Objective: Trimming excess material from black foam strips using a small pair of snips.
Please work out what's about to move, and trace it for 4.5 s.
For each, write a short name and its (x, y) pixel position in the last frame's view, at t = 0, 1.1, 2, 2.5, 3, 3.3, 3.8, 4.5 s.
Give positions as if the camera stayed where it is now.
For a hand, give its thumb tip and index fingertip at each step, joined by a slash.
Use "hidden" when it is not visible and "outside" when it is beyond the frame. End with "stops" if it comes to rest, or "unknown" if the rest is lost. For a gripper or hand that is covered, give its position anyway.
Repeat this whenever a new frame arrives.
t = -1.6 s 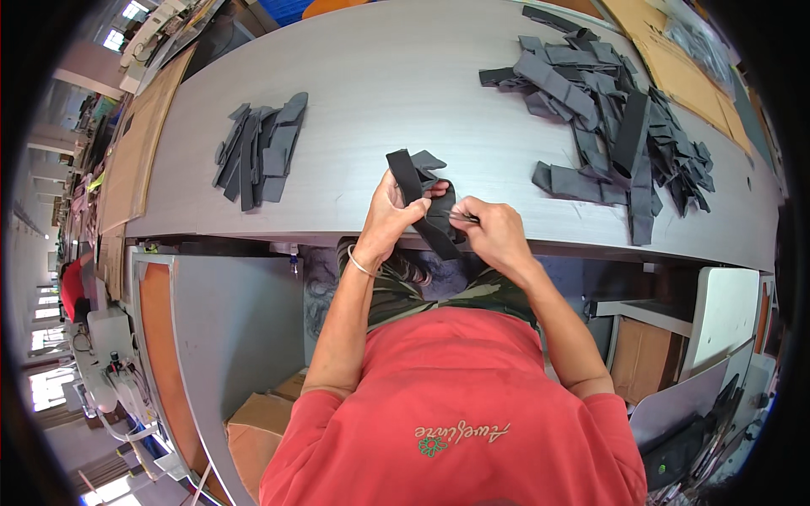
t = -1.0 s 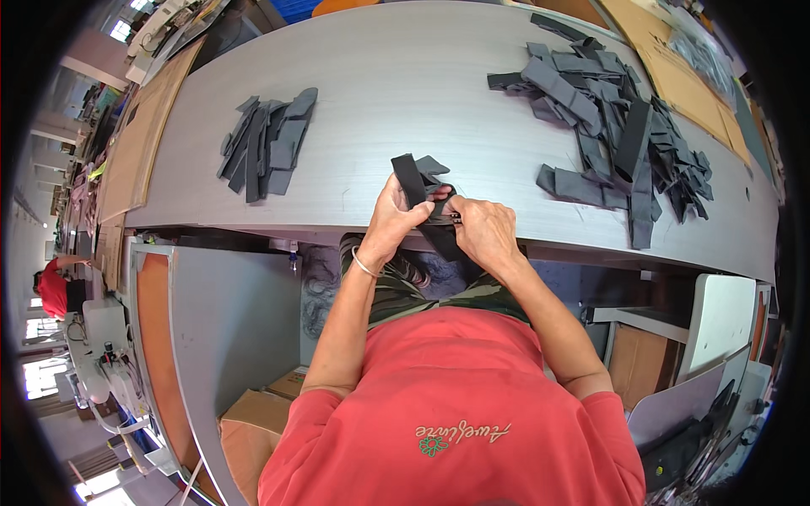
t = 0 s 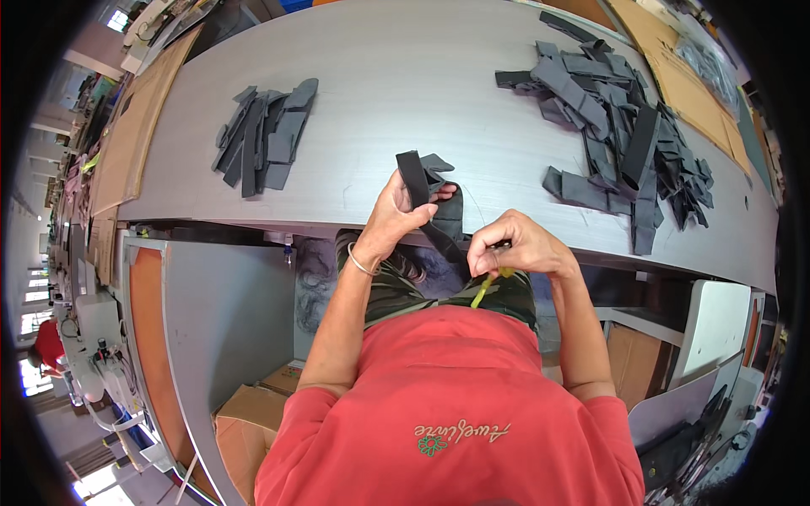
small snips with yellow-green ribbon: (499, 247) (489, 226) (480, 237) (509, 228) (599, 443) (604, 442) (615, 218) (601, 189)
black foam strip with gray fabric: (429, 205) (433, 204) (442, 205) (442, 209) (439, 213) (407, 199) (282, 123) (288, 136)
black foam strip with gray fabric: (639, 147) (639, 147) (639, 147) (639, 147) (639, 147) (639, 147) (639, 147) (594, 115)
left hand: (436, 208)/(433, 167) (436, 208)/(437, 170) (445, 218)/(437, 171) (444, 218)/(442, 175) (434, 212)/(433, 175) (397, 186)/(384, 157) (284, 137)/(268, 110) (527, 152)/(525, 133)
right hand: (472, 271)/(472, 274) (468, 227)/(461, 221) (483, 234)/(472, 222) (495, 224)/(490, 226) (650, 492)/(630, 495) (667, 476)/(643, 493) (597, 199)/(600, 192) (577, 169)/(584, 151)

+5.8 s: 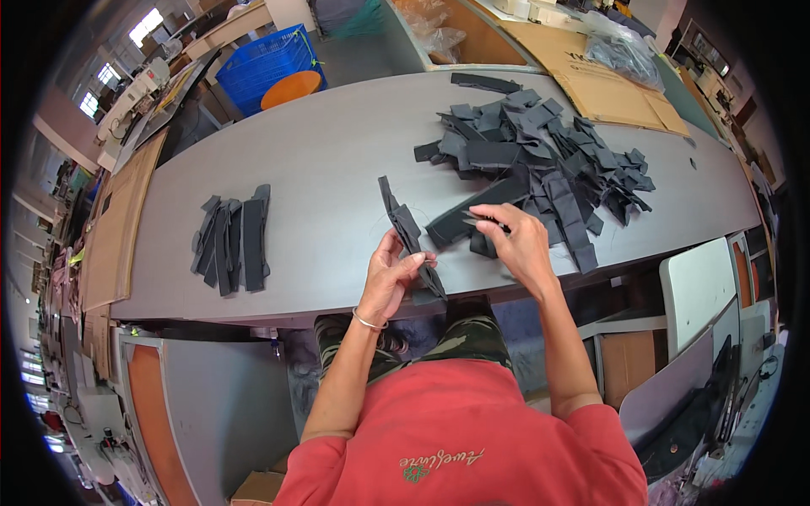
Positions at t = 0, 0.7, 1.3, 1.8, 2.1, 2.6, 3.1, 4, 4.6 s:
small snips with yellow-green ribbon: (481, 219) (442, 246) (420, 263) (442, 239) (435, 243) (403, 267) (402, 258) (411, 263) (406, 305)
black foam strip with gray fabric: (410, 237) (403, 252) (376, 268) (383, 284) (385, 293) (384, 292) (392, 297) (391, 291) (383, 290)
left hand: (422, 255)/(415, 228) (409, 263)/(404, 240) (373, 277)/(384, 258) (376, 287)/(385, 280) (377, 298)/(382, 273) (375, 292)/(377, 275) (383, 299)/(386, 280) (385, 293)/(386, 270) (377, 288)/(375, 266)
right hand: (482, 223)/(480, 210) (445, 248)/(442, 237) (408, 274)/(400, 254) (421, 233)/(421, 238) (419, 243)/(421, 250) (409, 272)/(399, 257) (412, 261)/(404, 250) (408, 270)/(406, 260) (414, 303)/(409, 295)

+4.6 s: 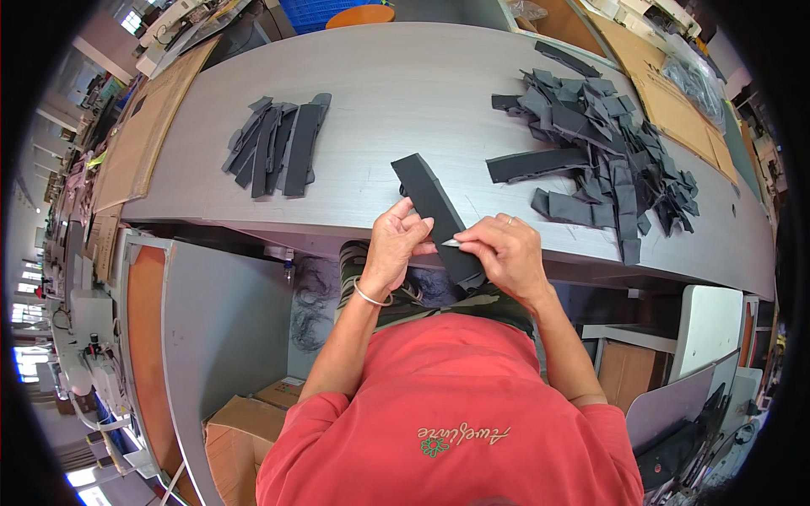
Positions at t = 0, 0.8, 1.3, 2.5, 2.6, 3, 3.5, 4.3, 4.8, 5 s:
small snips with yellow-green ribbon: (458, 243) (478, 232) (476, 232) (490, 210) (484, 209) (463, 210) (456, 251) (448, 257) (469, 267) (495, 237)
black foam strip with gray fabric: (438, 221) (434, 220) (434, 220) (448, 209) (439, 208) (422, 214) (409, 225) (407, 210) (410, 224) (404, 213)
left hand: (431, 219)/(431, 197) (427, 217)/(426, 196) (427, 215)/(427, 196) (428, 236)/(396, 197) (431, 247)/(431, 205) (436, 243)/(439, 214) (396, 200)/(418, 210) (403, 201)/(419, 196) (400, 209)/(398, 185) (398, 206)/(401, 186)
right hand: (466, 244)/(464, 233) (482, 237)/(481, 228) (481, 237)/(480, 227) (466, 209)/(460, 219) (463, 206)/(458, 219) (450, 215)/(441, 220) (432, 264)/(431, 234) (435, 263)/(425, 238) (462, 269)/(445, 264) (468, 245)/(460, 234)

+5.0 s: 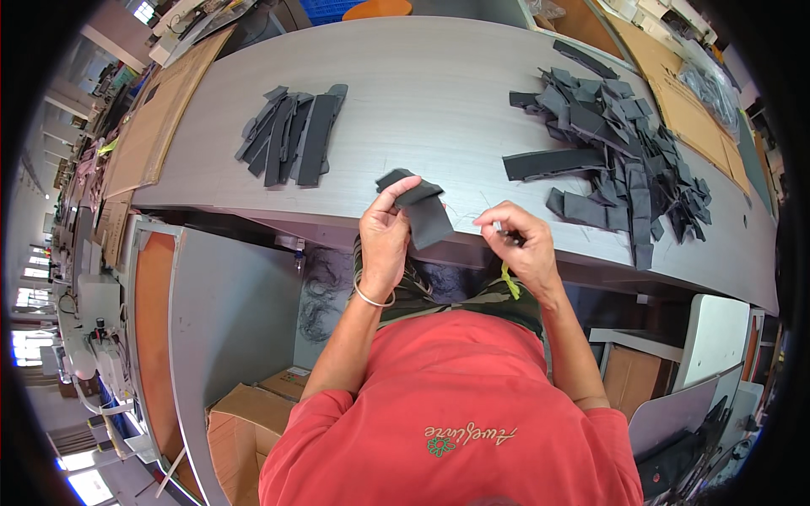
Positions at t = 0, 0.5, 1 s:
small snips with yellow-green ribbon: (510, 235) (479, 236) (467, 252)
black foam strip with gray fabric: (419, 206) (432, 191) (429, 205)
left hand: (413, 200)/(417, 179) (445, 229)/(421, 174) (423, 197)/(415, 173)
right hand: (483, 241)/(475, 230) (448, 242)/(452, 199) (443, 262)/(445, 219)

